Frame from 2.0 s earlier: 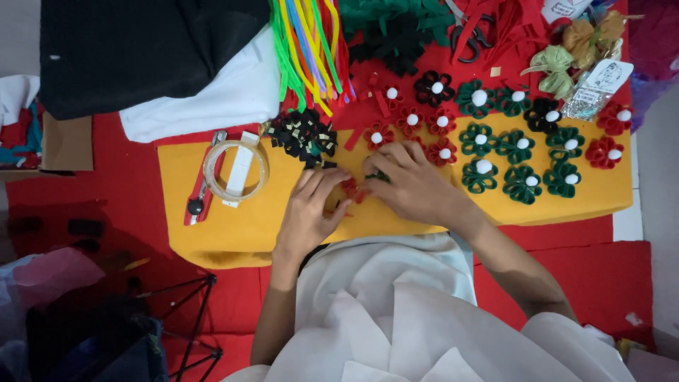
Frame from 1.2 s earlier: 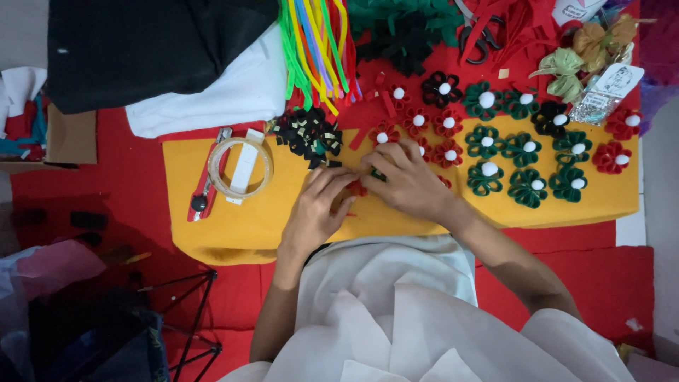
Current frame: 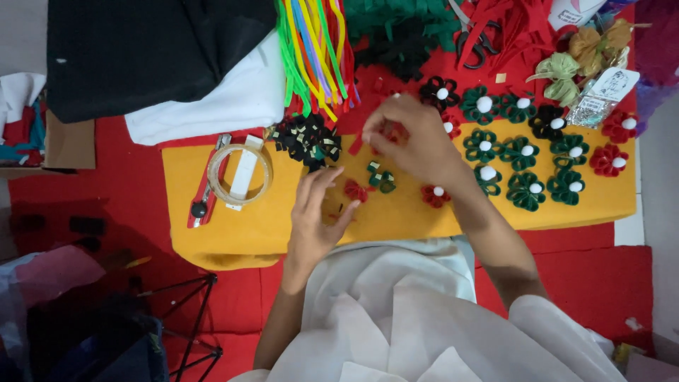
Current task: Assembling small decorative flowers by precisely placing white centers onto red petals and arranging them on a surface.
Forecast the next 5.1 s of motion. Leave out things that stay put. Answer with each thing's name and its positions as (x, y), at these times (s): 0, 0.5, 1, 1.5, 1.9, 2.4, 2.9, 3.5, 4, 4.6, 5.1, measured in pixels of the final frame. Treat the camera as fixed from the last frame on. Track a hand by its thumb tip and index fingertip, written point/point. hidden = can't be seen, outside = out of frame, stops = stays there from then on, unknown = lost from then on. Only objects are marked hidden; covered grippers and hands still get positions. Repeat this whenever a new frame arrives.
left hand: (354, 197)/(343, 168) (352, 185)/(347, 181) (349, 183)/(353, 188) (353, 205)/(338, 175) (362, 202)/(347, 173) (364, 201)/(352, 176) (365, 202)/(350, 176) (365, 204)/(353, 178) (364, 207)/(353, 175) (396, 205)/(394, 170) (382, 192)/(400, 186)
right hand: (365, 139)/(368, 133) (351, 185)/(354, 177) (363, 177)/(363, 177) (359, 166)/(367, 169) (362, 172)/(358, 171) (366, 181)/(367, 180) (365, 185)/(362, 172) (370, 143)/(370, 146) (372, 80)/(385, 75) (379, 83)/(381, 76) (374, 84)/(384, 82)

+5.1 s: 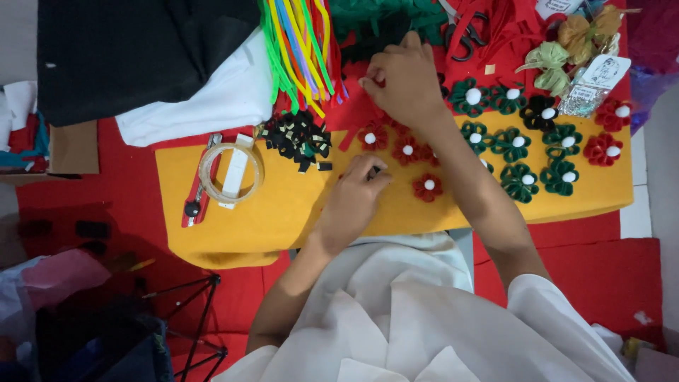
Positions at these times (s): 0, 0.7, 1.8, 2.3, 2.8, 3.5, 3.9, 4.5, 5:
green flower with tape bits: (375, 172) (299, 157) (295, 163) stops
left hand: (370, 186)/(388, 179) (309, 152)/(302, 137) (355, 201)/(347, 169) (356, 198)/(347, 168) (356, 193)/(348, 169) (337, 199)/(341, 169) (336, 197)/(338, 171) (340, 200)/(337, 167) (349, 195)/(349, 174)
right hand: (361, 79)/(371, 76) (375, 78)/(376, 82) (364, 181)/(368, 182) (369, 180)/(368, 172) (370, 180)/(371, 177) (378, 193)/(379, 189) (373, 177)/(367, 171) (371, 194)/(361, 174) (366, 197)/(359, 172)

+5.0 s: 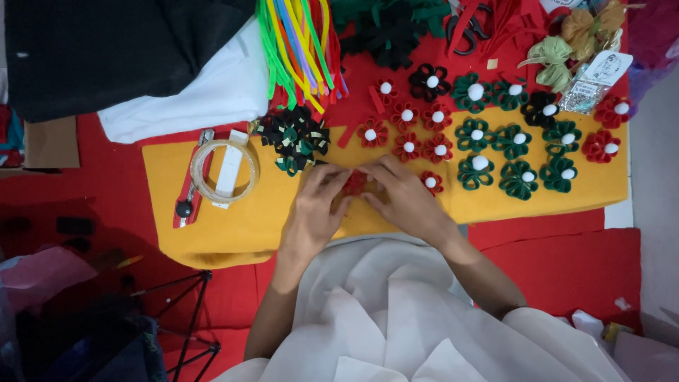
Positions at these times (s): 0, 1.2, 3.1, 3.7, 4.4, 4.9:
small red flower: (354, 183) (400, 186) stops
small white pom-pom: hidden hidden hidden outside (403, 188) (401, 186)
left hand: (349, 193)/(349, 171) (394, 193)/(397, 173) (393, 219)/(395, 160) (391, 206)/(389, 162) (393, 200)/(398, 169) (390, 203)/(397, 168)
right hand: (366, 195)/(360, 169) (416, 188)/(417, 181) unknown

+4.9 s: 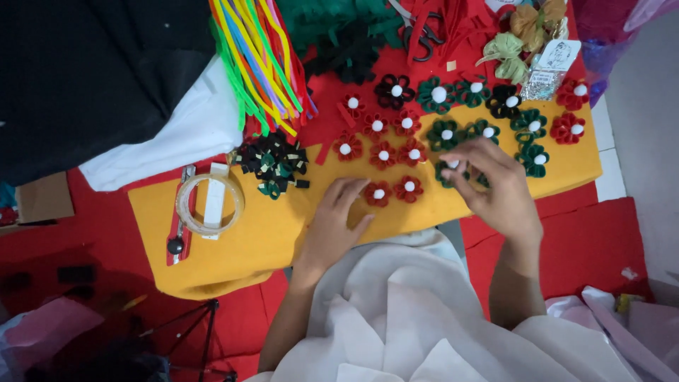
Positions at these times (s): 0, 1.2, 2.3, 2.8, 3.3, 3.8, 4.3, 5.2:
small white pom-pom: (476, 87) (476, 87) (476, 87) (476, 87) (476, 87) (476, 87) (476, 87) (479, 70)
right hand: (443, 172)/(441, 158) (412, 206)/(412, 177) (460, 168)/(458, 151) (457, 178)/(464, 166) (443, 190)/(450, 155) (443, 185)/(447, 162) (480, 108)/(488, 72) (492, 64)/(486, 62)

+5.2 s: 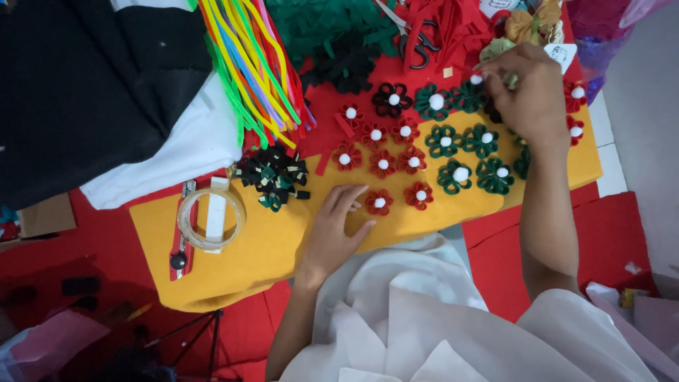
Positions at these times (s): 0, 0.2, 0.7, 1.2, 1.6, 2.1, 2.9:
small white pom-pom: (476, 79) (480, 72) (475, 92) stops
right hand: (489, 72)/(483, 70) (494, 59)/(491, 63) (502, 67)/(496, 67) (479, 84)/(474, 80) (468, 94)/(473, 92) (439, 102)/(441, 95) (373, 122)/(373, 115)

